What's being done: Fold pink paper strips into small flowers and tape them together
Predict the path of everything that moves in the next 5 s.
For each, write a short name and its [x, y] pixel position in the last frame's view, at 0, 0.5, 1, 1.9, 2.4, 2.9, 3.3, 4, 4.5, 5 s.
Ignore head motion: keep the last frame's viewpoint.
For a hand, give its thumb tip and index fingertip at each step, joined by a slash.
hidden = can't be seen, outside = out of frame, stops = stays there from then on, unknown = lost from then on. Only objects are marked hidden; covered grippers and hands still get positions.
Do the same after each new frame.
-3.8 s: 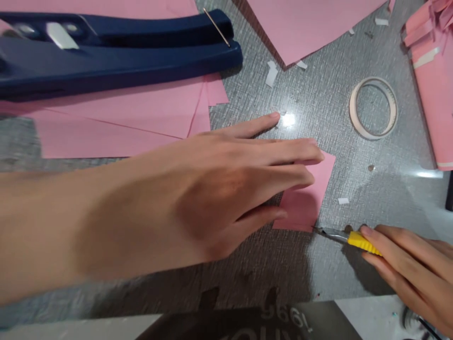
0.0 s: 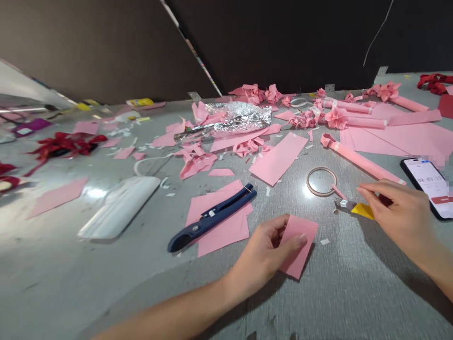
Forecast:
pink paper rectangle: [298, 246] [308, 244] [312, 239] [317, 248] [316, 246] [315, 243] [310, 230] [309, 199] hidden hidden
left hand: [311, 234]/[300, 242] [324, 231]/[318, 232] [311, 231]/[314, 237] unknown
right hand: [362, 188]/[355, 197] [318, 237]/[318, 246] [323, 227]/[328, 240] [332, 237]/[324, 242] unknown

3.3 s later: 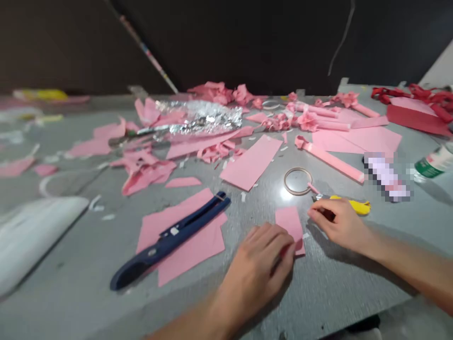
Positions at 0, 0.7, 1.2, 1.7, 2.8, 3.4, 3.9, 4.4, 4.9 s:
pink paper rectangle: [290, 230] [287, 200] hidden hidden [297, 208] [295, 208] [295, 207] [292, 203] [293, 201]
black smartphone: [386, 178] [386, 178] [386, 178] [386, 178] [386, 178] [386, 178] [386, 178] [382, 171] [380, 168]
right hand: [308, 210]/[310, 224] [312, 211]/[295, 209] unknown

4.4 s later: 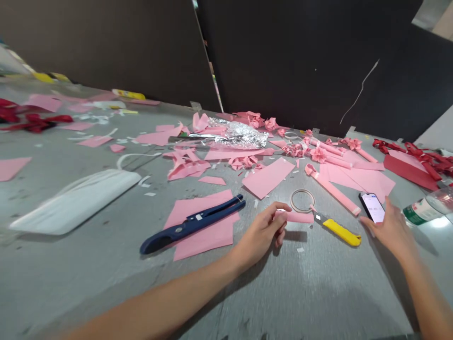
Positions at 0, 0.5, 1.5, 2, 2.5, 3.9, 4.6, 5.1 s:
pink paper rectangle: [294, 217] [295, 216] [289, 226] [292, 236] [294, 242] [294, 247] [293, 256] [292, 257]
left hand: [290, 212]/[290, 214] [289, 211]/[290, 213] [289, 214]/[293, 215] [295, 222]/[285, 247] [298, 227]/[289, 253] [294, 228]/[292, 245] [296, 235]/[293, 253] [295, 237]/[289, 256]
right hand: [363, 212]/[385, 195] [368, 207]/[383, 191] [294, 230]/[288, 231] [289, 243]/[282, 250] [287, 245]/[282, 264] [293, 238]/[296, 255] [296, 233]/[300, 251] [297, 231]/[304, 250]

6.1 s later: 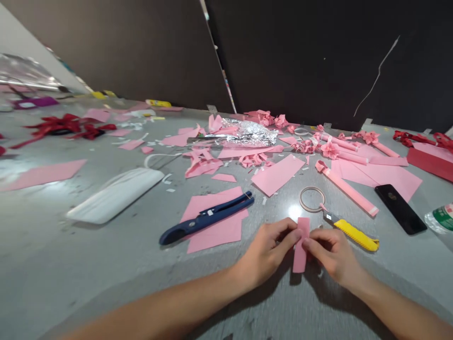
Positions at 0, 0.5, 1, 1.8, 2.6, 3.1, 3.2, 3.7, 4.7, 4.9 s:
pink paper rectangle: [302, 245] [302, 240] [294, 233] [306, 216] [317, 230] [317, 225] [316, 224] [309, 224] [307, 225] [306, 227]
left hand: [301, 230]/[299, 246] [305, 230]/[299, 245] [300, 223]/[292, 236] [305, 228]/[303, 240] [303, 240]/[302, 242] [297, 221]/[301, 229] [296, 218]/[300, 229] [298, 221]/[300, 218] [299, 211]/[300, 217] [302, 214]/[300, 221]
right hand: [299, 239]/[307, 260] [299, 240]/[313, 265] [297, 245]/[312, 268] [303, 235]/[303, 253] [302, 239]/[298, 239] [311, 231]/[304, 232] [314, 225]/[309, 229] [315, 222]/[313, 221] [311, 229]/[308, 228] [311, 232]/[307, 229]

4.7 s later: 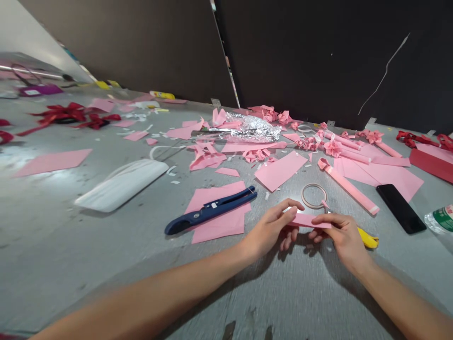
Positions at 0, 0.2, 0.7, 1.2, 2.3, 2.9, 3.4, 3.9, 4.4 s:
pink paper rectangle: [309, 221] [308, 222] [308, 220] [305, 221] [306, 222] [305, 220] [316, 255] [315, 252] [301, 219]
left hand: [302, 207]/[302, 213] [304, 210]/[302, 217] [303, 208]/[302, 216] [301, 209]/[301, 216] [303, 212]/[298, 225] [303, 211]/[295, 223] [305, 237]/[302, 250] [306, 230]/[303, 242] [292, 203]/[288, 217]
right hand: [313, 224]/[310, 223] [313, 227]/[309, 225] [306, 228]/[304, 219] [310, 218]/[306, 224] [310, 219]/[305, 226] [313, 217]/[309, 225] [306, 237]/[305, 250] [304, 232]/[311, 251] [313, 222]/[316, 236]

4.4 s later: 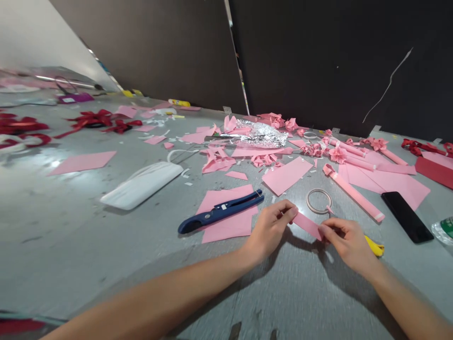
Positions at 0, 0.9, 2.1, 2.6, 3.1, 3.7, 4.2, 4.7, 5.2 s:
pink paper rectangle: [306, 224] [312, 228] [314, 228] [318, 225] [314, 231] [313, 223] [316, 220] stops
left hand: [298, 208]/[294, 221] [316, 223]/[307, 236] [317, 230]/[316, 230] [318, 236]/[316, 230] [314, 232]/[314, 235] [307, 215]/[305, 221] [308, 213]/[305, 222] [299, 206]/[299, 202] [305, 213]/[298, 227]
right hand: [319, 227]/[322, 242] [313, 232]/[315, 249] [311, 230]/[303, 244] [304, 244]/[301, 248] [307, 242]/[305, 252] [320, 225]/[319, 234] [324, 218]/[323, 233] [327, 214]/[326, 230] [326, 218]/[328, 235]

